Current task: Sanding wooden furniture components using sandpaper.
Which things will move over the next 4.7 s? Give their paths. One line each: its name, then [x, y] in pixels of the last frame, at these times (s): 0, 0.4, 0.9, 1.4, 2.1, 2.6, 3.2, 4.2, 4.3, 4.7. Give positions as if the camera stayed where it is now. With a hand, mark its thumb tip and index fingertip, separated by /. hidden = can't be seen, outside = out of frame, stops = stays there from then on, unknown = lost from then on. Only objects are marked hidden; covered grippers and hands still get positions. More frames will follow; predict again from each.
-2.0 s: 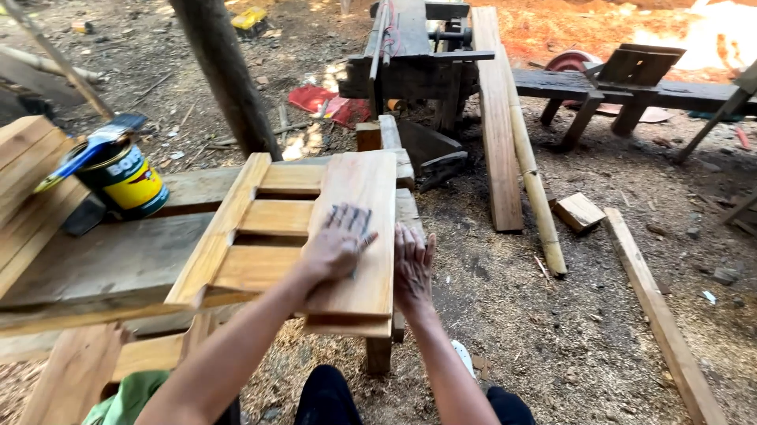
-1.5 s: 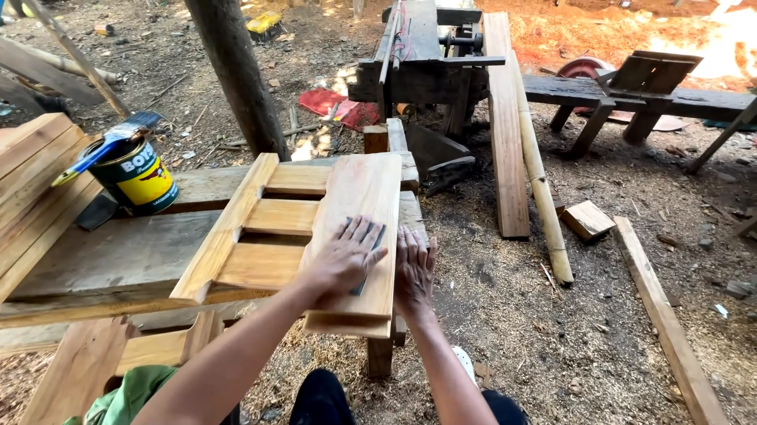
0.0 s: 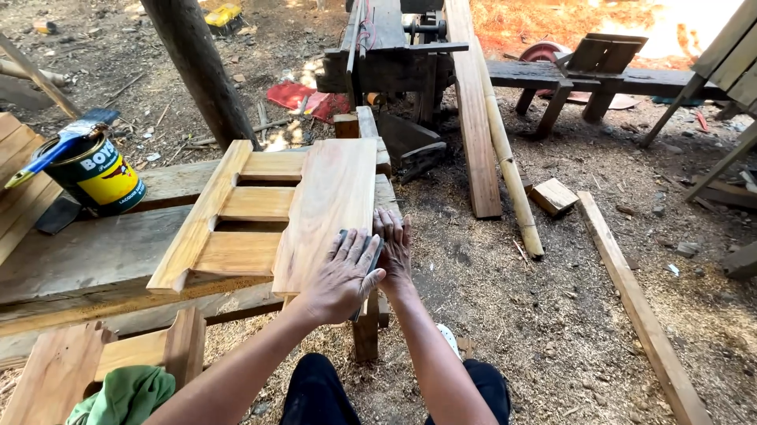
dark sandpaper sheet: [358, 272] [368, 211] [351, 148] [349, 216] [316, 205] [311, 160] [301, 253] [308, 168] [309, 165] [309, 190]
slatted wooden chair back panel: [277, 215] [277, 216] [278, 220] [270, 221] [271, 221] [269, 227] [265, 229] [272, 230] stops
left hand: [380, 269]/[371, 234] [388, 197]/[382, 178] [370, 138]/[360, 126] [372, 206]/[365, 183] [335, 199]/[334, 178] [326, 146]/[318, 134] [320, 241]/[313, 215] [325, 156]/[316, 141] [325, 151]/[315, 137] [331, 180]/[320, 163]
right hand: [358, 243]/[375, 211] [387, 240]/[377, 209] [377, 236]/[380, 209] [375, 256]/[375, 212] [365, 247]/[375, 215] [373, 241]/[378, 214] [366, 262]/[373, 219] [367, 249]/[378, 222] [372, 249]/[379, 222] [369, 257]/[377, 223]

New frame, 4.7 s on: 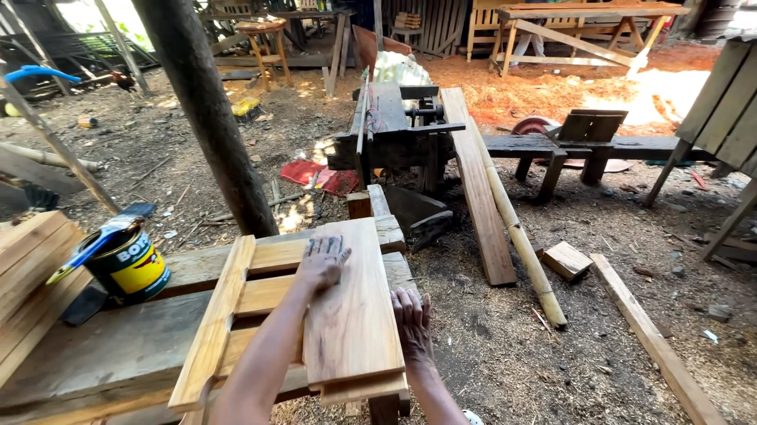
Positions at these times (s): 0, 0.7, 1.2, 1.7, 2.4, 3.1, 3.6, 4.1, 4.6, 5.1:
dark sandpaper sheet: [326, 261] [319, 334] [328, 243] [328, 257] [309, 337] [336, 235] [342, 303] [350, 344] [356, 229] [374, 279]
left hand: [348, 251]/[337, 234] [343, 323]/[338, 296] [349, 235]/[342, 219] [348, 247]/[337, 232] [329, 329]/[325, 300] [355, 223]/[345, 211] [365, 296]/[359, 271] [373, 340]/[371, 306] [376, 220]/[369, 207] [395, 273]/[388, 252]

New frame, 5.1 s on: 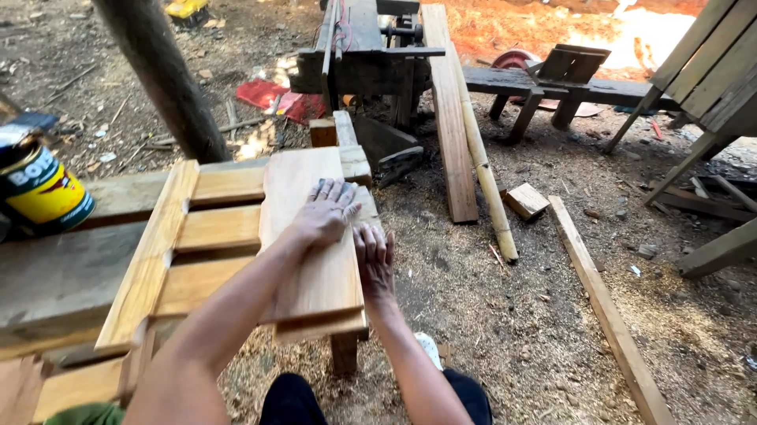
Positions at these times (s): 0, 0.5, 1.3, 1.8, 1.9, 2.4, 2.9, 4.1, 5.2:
dark sandpaper sheet: [332, 210] [318, 305] [319, 298] [324, 297] [329, 291] [331, 294] [326, 297] [301, 315] [220, 322]
slatted wooden chair back panel: [244, 240] [235, 241] [251, 220] [257, 220] [258, 220] [260, 220] [258, 221] [240, 234] [237, 241]
left hand: [355, 204]/[348, 183] [344, 327]/[343, 276] [343, 333]/[360, 294] [350, 334]/[366, 295] [357, 326]/[370, 290] [361, 323]/[374, 286] [359, 326]/[371, 288] [339, 336]/[356, 297] [222, 334]/[230, 289]
right hand: [360, 263]/[356, 226] [359, 260]/[344, 234] [343, 262]/[351, 224] [350, 260]/[358, 227] [352, 256]/[358, 228] [355, 254]/[361, 228] [353, 266]/[358, 228] [352, 265]/[355, 229] [362, 278]/[360, 231]

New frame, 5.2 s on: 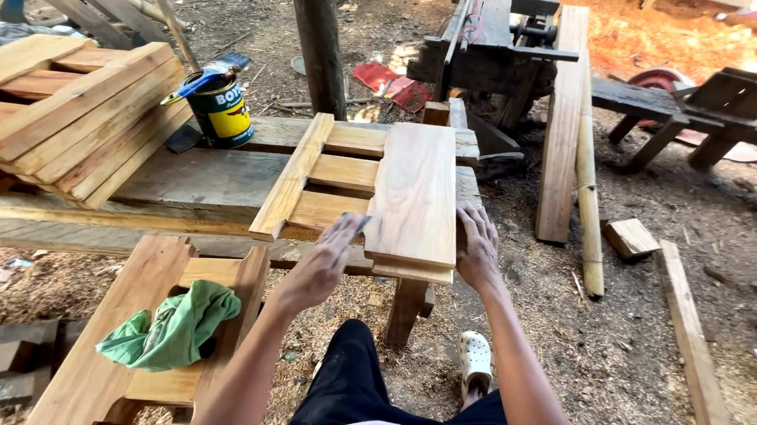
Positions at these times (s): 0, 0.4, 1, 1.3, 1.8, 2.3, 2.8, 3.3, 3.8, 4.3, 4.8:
dark sandpaper sheet: [343, 240] [288, 262] [234, 239] [289, 243] [298, 231] [324, 144] [330, 138] [296, 213] [299, 214] [320, 135] [302, 211]
slatted wooden chair back panel: [361, 185] [357, 183] [369, 184] [384, 183] [380, 184] [377, 176] [377, 177] [379, 184] [381, 187] [388, 186] [380, 190]
left hand: [343, 249]/[355, 217] [286, 273]/[287, 235] [231, 255]/[229, 220] [312, 247]/[310, 217] [328, 245]/[309, 210] [344, 148]/[330, 130] [351, 135]/[337, 119] [327, 224]/[307, 193] [335, 218]/[309, 190] [349, 130]/[325, 115] [333, 214]/[314, 186]
right hand: [455, 248]/[466, 205] [374, 261]/[375, 230] [401, 261]/[389, 237] [410, 274]/[409, 228] [412, 193]/[425, 167] [412, 199]/[423, 168] [409, 194]/[425, 166] [384, 202]/[427, 165] [386, 199]/[422, 159] [392, 197]/[418, 158] [382, 196]/[412, 159]

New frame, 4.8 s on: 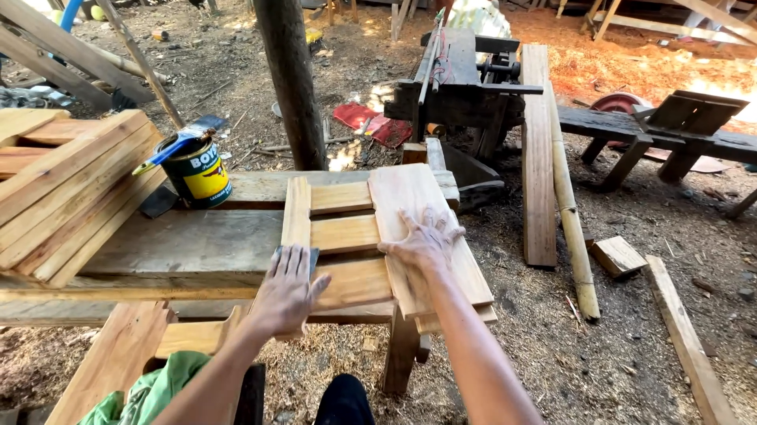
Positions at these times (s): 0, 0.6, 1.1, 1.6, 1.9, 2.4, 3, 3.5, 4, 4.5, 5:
dark sandpaper sheet: [292, 270] [301, 221] [307, 182] [291, 292] [287, 283] [295, 191] [287, 252] [284, 239] [285, 192] [273, 243] [274, 216]
left hand: [325, 272]/[303, 241] [331, 216]/[311, 197] [332, 176]/[314, 163] [328, 298]/[307, 262] [324, 285]/[303, 252] [329, 183]/[302, 170] [329, 252]/[300, 223] [326, 233]/[292, 211] [325, 180]/[291, 171] [322, 234]/[278, 212] [318, 207]/[275, 191]

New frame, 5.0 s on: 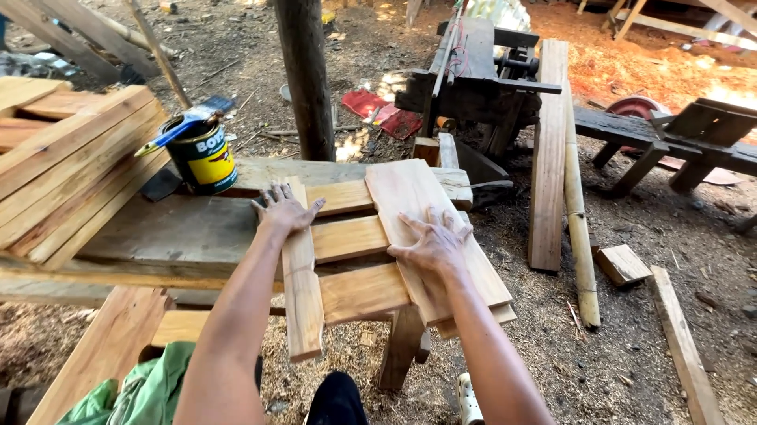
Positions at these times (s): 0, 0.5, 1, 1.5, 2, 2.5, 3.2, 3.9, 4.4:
dark sandpaper sheet: [278, 207] [279, 194] [283, 271] [289, 189] [296, 229] [294, 298] [294, 198] [281, 350] [268, 352]
left hand: [323, 200]/[281, 181] [321, 181]/[282, 171] [338, 274]/[293, 238] [327, 183]/[296, 168] [336, 223]/[314, 201] [341, 304]/[318, 264] [332, 191]/[307, 174] [321, 387]/[317, 323] [287, 380]/[321, 327]

